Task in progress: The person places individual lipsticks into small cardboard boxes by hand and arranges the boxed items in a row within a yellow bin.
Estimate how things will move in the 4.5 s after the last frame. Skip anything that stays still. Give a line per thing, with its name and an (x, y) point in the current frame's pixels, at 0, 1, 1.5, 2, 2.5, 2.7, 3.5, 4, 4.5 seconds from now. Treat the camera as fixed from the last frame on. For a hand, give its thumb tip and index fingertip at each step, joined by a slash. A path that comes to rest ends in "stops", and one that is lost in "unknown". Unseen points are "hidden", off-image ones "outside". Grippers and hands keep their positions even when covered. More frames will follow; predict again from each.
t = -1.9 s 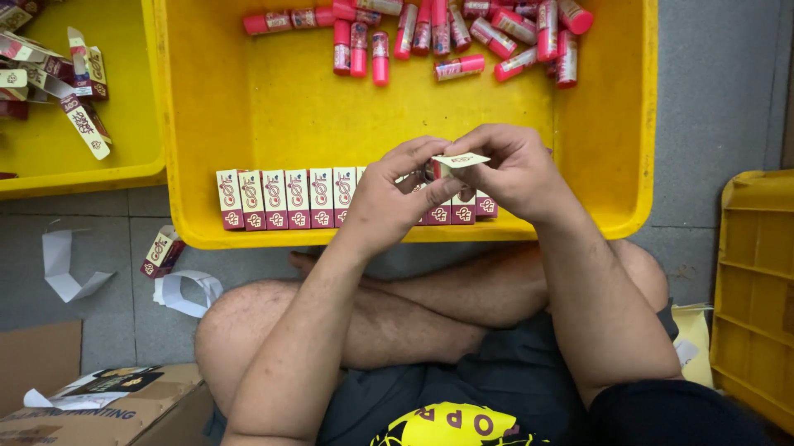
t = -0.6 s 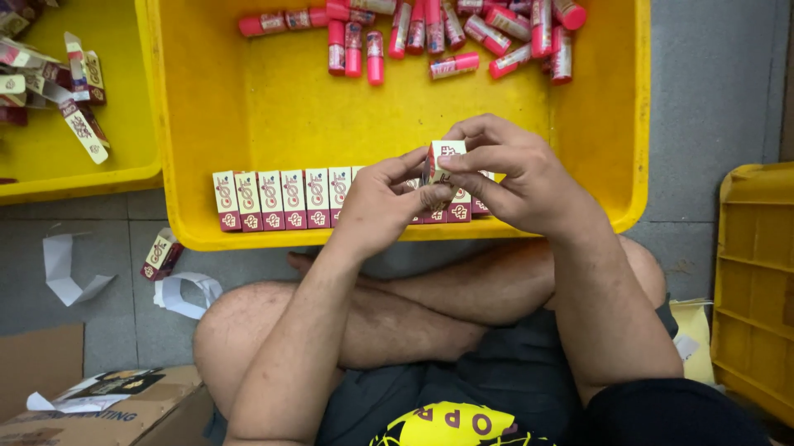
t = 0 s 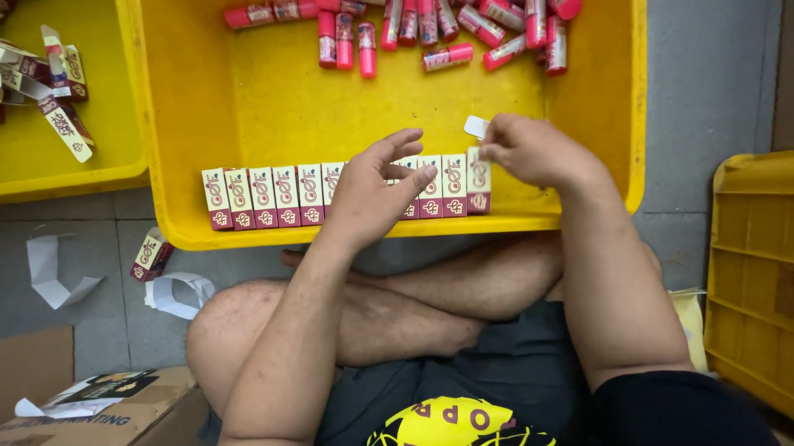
cream and maroon lipstick box: (486, 129) (494, 137) (500, 130) (371, 118) (391, 122) (418, 135) (416, 157) (412, 167) (431, 175)
pink lipstick tube: (563, 6) (563, 6) (563, 6) (562, 13) (530, 61) (512, 97) (500, 120) (444, 142) hidden
left hand: (432, 171)/(420, 134) (427, 168)/(416, 134) (428, 165)/(414, 130) (393, 150)/(371, 109) (398, 158)/(384, 118) (422, 171)/(406, 124) (421, 185)/(419, 139) (421, 187)/(423, 141) (450, 205)/(434, 136)
right hand: (488, 157)/(492, 154) (488, 107)/(464, 159) (515, 142)/(516, 131) (509, 50)/(525, 23) (544, 93)/(561, 85) (499, 133)/(496, 96) (514, 142)/(535, 69) (463, 157)/(453, 131) (440, 171)/(438, 150)

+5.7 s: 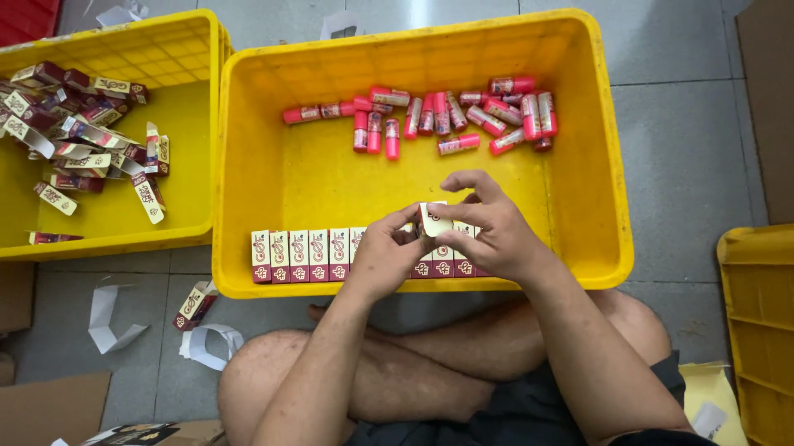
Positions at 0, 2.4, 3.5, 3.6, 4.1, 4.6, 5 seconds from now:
cream and maroon lipstick box: (433, 222) (255, 245) stops
left hand: (442, 246)/(427, 212) (127, 140)/(72, 138) (254, 168)/(220, 137) (252, 175)/(224, 137) (236, 177)/(204, 143) (123, 100)/(86, 74) (293, 109)/(295, 97)
right hand: (434, 237)/(429, 210) (213, 257)/(190, 225) (201, 247)/(178, 217) (198, 238)/(185, 215) (343, 256)/(330, 247) (399, 263)/(396, 254) (401, 263)/(399, 252)

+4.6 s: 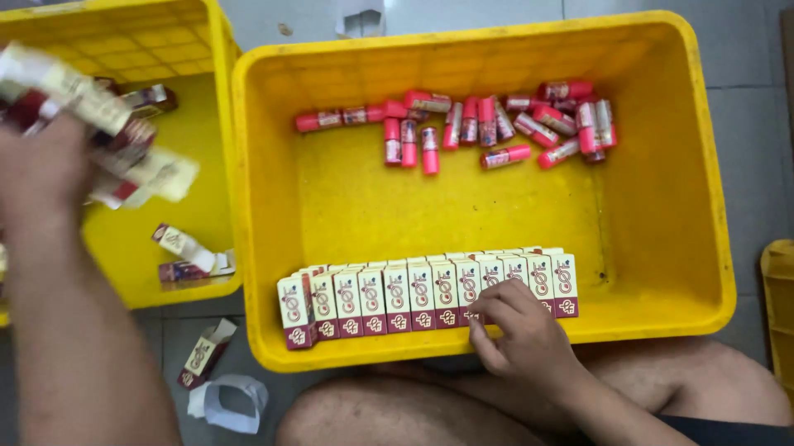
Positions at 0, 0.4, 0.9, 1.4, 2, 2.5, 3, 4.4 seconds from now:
cream and maroon lipstick box: hidden (365, 150) (399, 204) stops
cream and maroon lipstick box: hidden (353, 198) (378, 235) stops
cream and maroon lipstick box: hidden (424, 166) (577, 230) stops
cream and maroon lipstick box: (184, 245) (184, 245) (184, 245) (196, 237) (168, 210) (196, 201) (173, 221) (327, 149)
cream and maroon lipstick box: (189, 270) (189, 270) (189, 270) (189, 270) (189, 270) (221, 254) (196, 267) (289, 176)
left hand: (92, 121)/(34, 88) (342, 140)/(341, 121) (330, 195)/(357, 137) (199, 234)/(158, 213) (237, 237)/(170, 190) (243, 234)/(203, 192) (142, 220)/(189, 244) (262, 166)/(235, 87)
right hand: (476, 323)/(473, 313) (477, 321)/(474, 308) (475, 315)/(472, 301) (478, 317)/(477, 304) (499, 311)/(493, 300) (480, 297)/(478, 284) (476, 308)/(478, 295) (473, 311)/(478, 296)

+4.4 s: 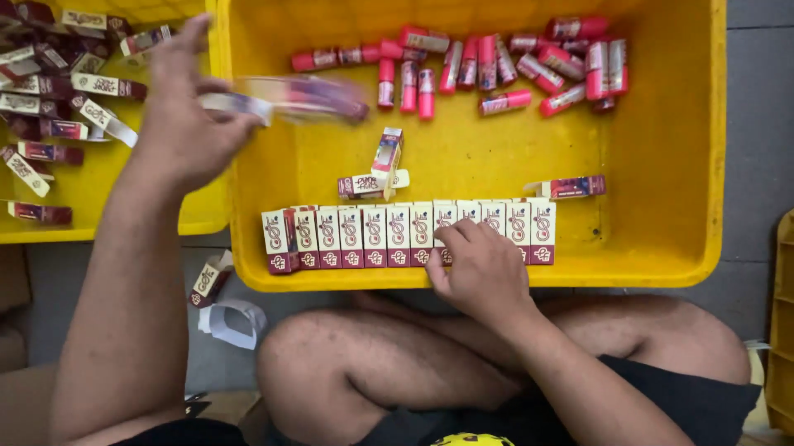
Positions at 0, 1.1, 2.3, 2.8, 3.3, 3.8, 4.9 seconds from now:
cream and maroon lipstick box: (310, 98) (516, 161) stops
cream and maroon lipstick box: (236, 107) (353, 149) stops
cream and maroon lipstick box: hidden hidden hidden hidden (193, 152) (160, 145) (466, 145)
left hand: (234, 108)/(201, 30) (247, 106)/(254, 109) (214, 95)/(220, 74) unknown
right hand: (438, 252)/(444, 238) (437, 256)/(442, 242) (454, 242)/(457, 224) (445, 237)/(446, 228) (443, 243)/(444, 230) (439, 254)/(448, 242) (445, 275)/(447, 255)

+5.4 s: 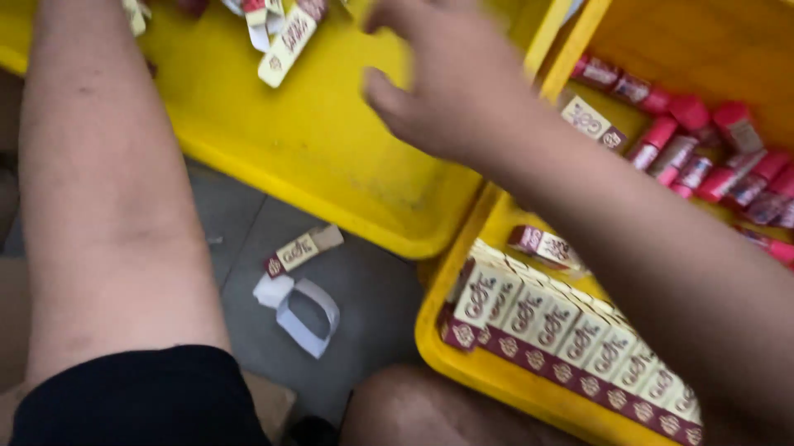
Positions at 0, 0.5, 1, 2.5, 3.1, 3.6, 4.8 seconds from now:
bunch of cream and maroon lipstick boxes: (275, 27) (340, 59) (373, 76) (712, 275) stops
cream and maroon lipstick box: hidden hidden hidden outside (750, 356) outside (665, 222)
pink lipstick tube: (738, 236) (738, 236) (738, 236) hidden hidden hidden (718, 183)
right hand: (393, 87)/(391, 35) (391, 125)/(390, 99) (345, 96)/(410, 11) outside outside/(785, 363) outside outside/(782, 205)

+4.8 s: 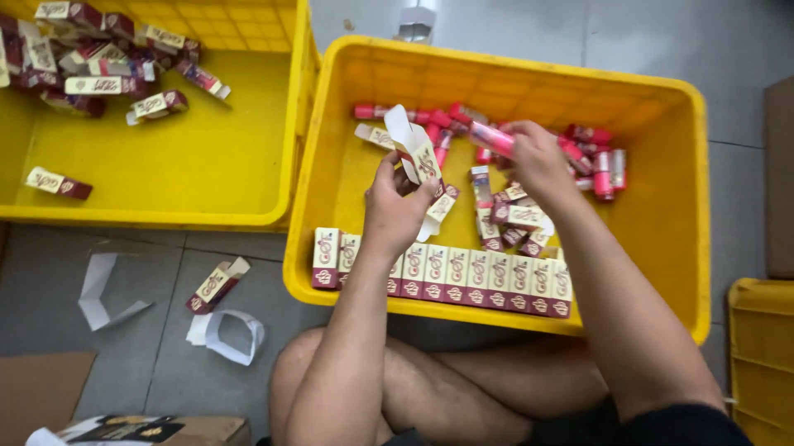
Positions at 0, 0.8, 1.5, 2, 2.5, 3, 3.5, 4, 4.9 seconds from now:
cream and maroon lipstick box: (417, 154) (514, 222) (517, 229) (512, 238) (522, 230) (515, 238) (504, 219) (369, 238) hidden
pink lipstick tube: (493, 139) (580, 219) hidden hidden hidden hidden hidden hidden hidden
left hand: (438, 186)/(405, 154) (514, 242)/(523, 202) (525, 255)/(520, 212) (524, 244)/(523, 224) (524, 262)/(506, 219) (527, 265)/(510, 223) (503, 259)/(480, 212) (350, 225)/(328, 196) (358, 187)/(336, 149)
right hand: (513, 140)/(502, 133) (614, 200)/(585, 205) (525, 230)/(513, 210) (516, 243)/(501, 222) (526, 246)/(522, 223) (533, 248)/(534, 240) (506, 233)/(503, 218) (377, 213)/(386, 214) (392, 173)/(388, 158)

